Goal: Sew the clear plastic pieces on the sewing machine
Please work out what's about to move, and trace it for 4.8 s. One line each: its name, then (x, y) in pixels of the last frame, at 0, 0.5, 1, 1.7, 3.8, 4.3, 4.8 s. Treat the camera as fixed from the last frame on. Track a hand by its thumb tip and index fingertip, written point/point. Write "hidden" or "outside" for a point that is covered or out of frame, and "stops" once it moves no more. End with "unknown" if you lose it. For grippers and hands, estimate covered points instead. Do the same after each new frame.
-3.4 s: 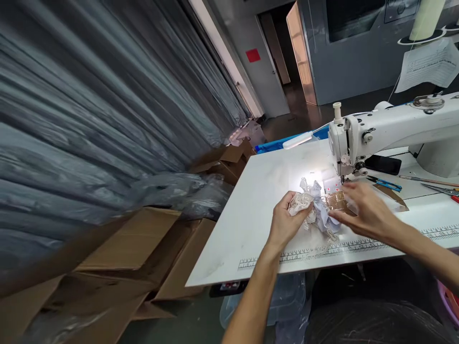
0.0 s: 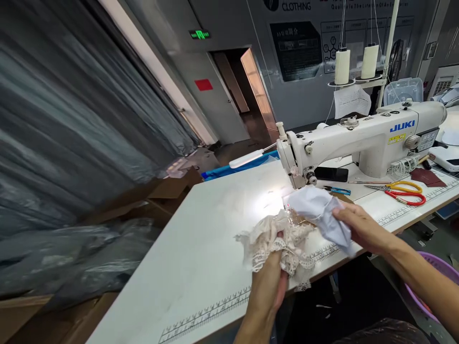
pale lavender cloth scrap: (321, 212) (325, 205) (331, 214) (322, 246) hidden (431, 252) (411, 256)
bundle of white lace pieces: (277, 244) (300, 231) (304, 229) stops
left hand: (291, 232)/(290, 224) (270, 206)/(299, 198) (298, 236)/(290, 209) (305, 231)/(300, 229) unknown
right hand: (327, 213)/(328, 223) (329, 205)/(331, 209) (324, 203)/(331, 210) (311, 245)/(311, 240) unknown

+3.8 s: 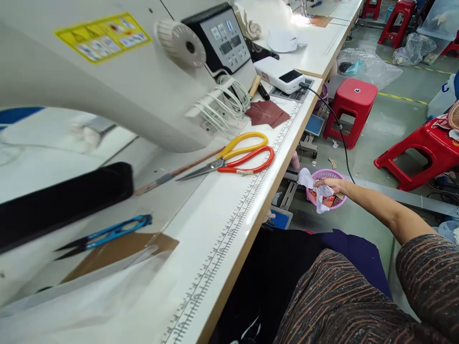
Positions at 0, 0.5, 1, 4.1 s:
pale lavender cloth scrap: hidden (313, 190) (292, 237) hidden

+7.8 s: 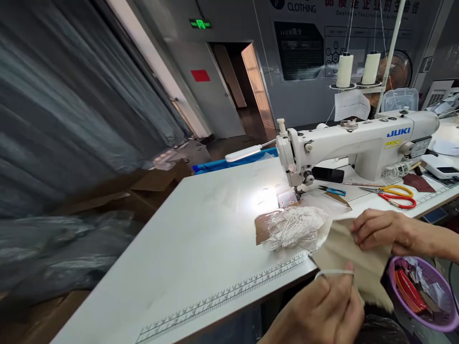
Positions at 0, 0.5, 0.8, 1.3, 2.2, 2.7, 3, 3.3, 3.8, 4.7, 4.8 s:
beige paper piece: (351, 258) (367, 221) (365, 222) (361, 225) (356, 220) (357, 220) (358, 220) (359, 221) (365, 218) (315, 195) (312, 204)
brown pen with grey tape: (362, 184) (362, 184) (368, 187) (377, 201) (386, 203) (388, 201) (390, 200) (393, 201) (345, 181) stops
white elastic loop: (334, 273) (348, 224) (349, 223) (346, 221) (345, 220) (345, 219) (346, 219) (346, 220) hidden hidden hidden
left hand: (349, 299)/(356, 296) (364, 240)/(357, 237) (358, 235)/(356, 235) (357, 234)/(359, 231) (354, 232)/(357, 228) (355, 233)/(357, 229) (354, 233)/(357, 229) (354, 234)/(357, 228) (355, 235)/(357, 230) (270, 233)/(263, 237) (285, 228)/(274, 231)
right hand: (369, 249)/(357, 263) (376, 184)/(369, 183) (366, 180)/(365, 182) (360, 198)/(351, 205) (364, 208)/(365, 218) (366, 201)/(367, 209) (368, 200)/(370, 209) (369, 198)/(371, 205) (366, 180)/(351, 178) (330, 203)/(313, 192) (316, 210)/(305, 199)

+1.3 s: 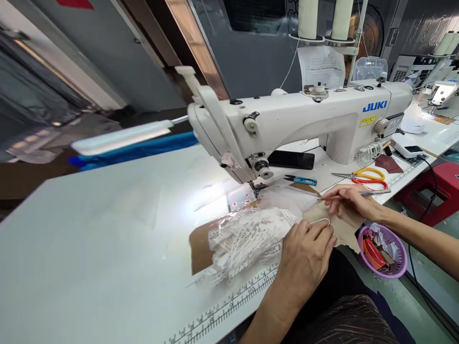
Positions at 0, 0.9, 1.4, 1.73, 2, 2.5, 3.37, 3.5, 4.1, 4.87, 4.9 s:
bundle of white lace pieces: (247, 241) (247, 241) (247, 241) (247, 241) (247, 241) (247, 241) (247, 241) (247, 244) (256, 275) outside outside
beige paper piece: (337, 225) (331, 218) (332, 218) (333, 217) (334, 218) (341, 215) (278, 193) (274, 206) (246, 242) (225, 292) (223, 289)
brown pen with grey tape: (355, 195) (362, 194) (365, 192) (367, 190) (370, 191) (317, 169) stops
left hand: (332, 236)/(335, 231) (329, 233)/(332, 227) (330, 234)/(332, 228) (329, 234)/(332, 228) (329, 235)/(332, 227) (330, 236)/(332, 229) (194, 279)/(192, 274) (231, 253)/(217, 254) (269, 265)/(269, 248) (229, 308)/(245, 276) (229, 307)/(244, 276)
right hand: (335, 193)/(324, 201) (340, 203)/(340, 214) (342, 194)/(343, 203) (343, 192)/(346, 202) (345, 189)/(347, 198) (342, 168)/(324, 167) (298, 202)/(275, 190) (280, 213)/(265, 199) (254, 252)/(253, 229) (236, 325)/(235, 299) (234, 328)/(236, 303)

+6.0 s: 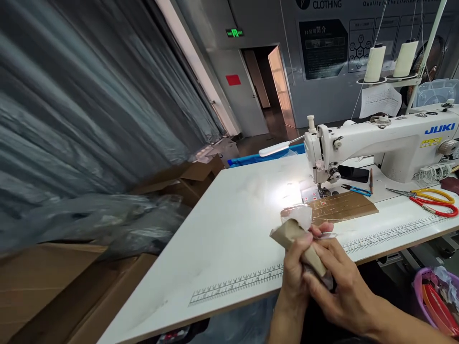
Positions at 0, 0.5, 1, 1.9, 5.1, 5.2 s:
bundle of white lace pieces: (310, 239) (309, 242) (277, 237) (326, 208) hidden hidden
beige paper piece: (298, 244) (294, 252) (292, 259) (321, 219) hidden hidden
white elastic loop: hidden hidden (343, 241) (344, 230) hidden hidden
left hand: (309, 232)/(316, 232) (309, 247)/(321, 222) (295, 224)/(303, 220) (331, 211)/(335, 201) (305, 179)/(303, 180) (297, 176)/(296, 173)
right hand: (311, 273)/(300, 248) (321, 230)/(316, 230) (350, 209)/(341, 211) (328, 246)/(320, 221) unknown

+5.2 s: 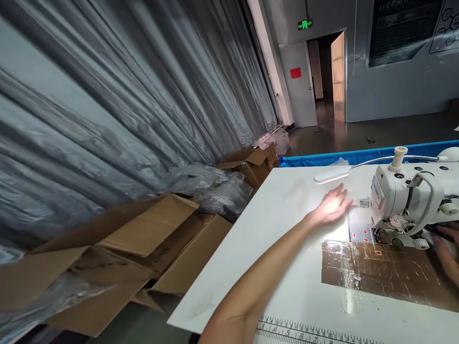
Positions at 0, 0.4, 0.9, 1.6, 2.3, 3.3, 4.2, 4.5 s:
clear plastic piece: hidden (337, 210) (328, 196) (335, 204) (293, 224) (326, 231) (359, 274) (380, 298)
left hand: (349, 199)/(347, 193) (347, 199)/(349, 201) (325, 184)/(327, 182) (339, 195)/(334, 185) (283, 215)/(280, 216) (323, 224)/(324, 217) (349, 260)/(344, 272) outside/(399, 321)
right hand: (438, 237)/(434, 231) (416, 249)/(408, 244) (418, 250)/(407, 243) (419, 250)/(409, 243) (422, 259)/(408, 253) (407, 251)/(397, 245) outside/(366, 328) (379, 316)/(353, 308)

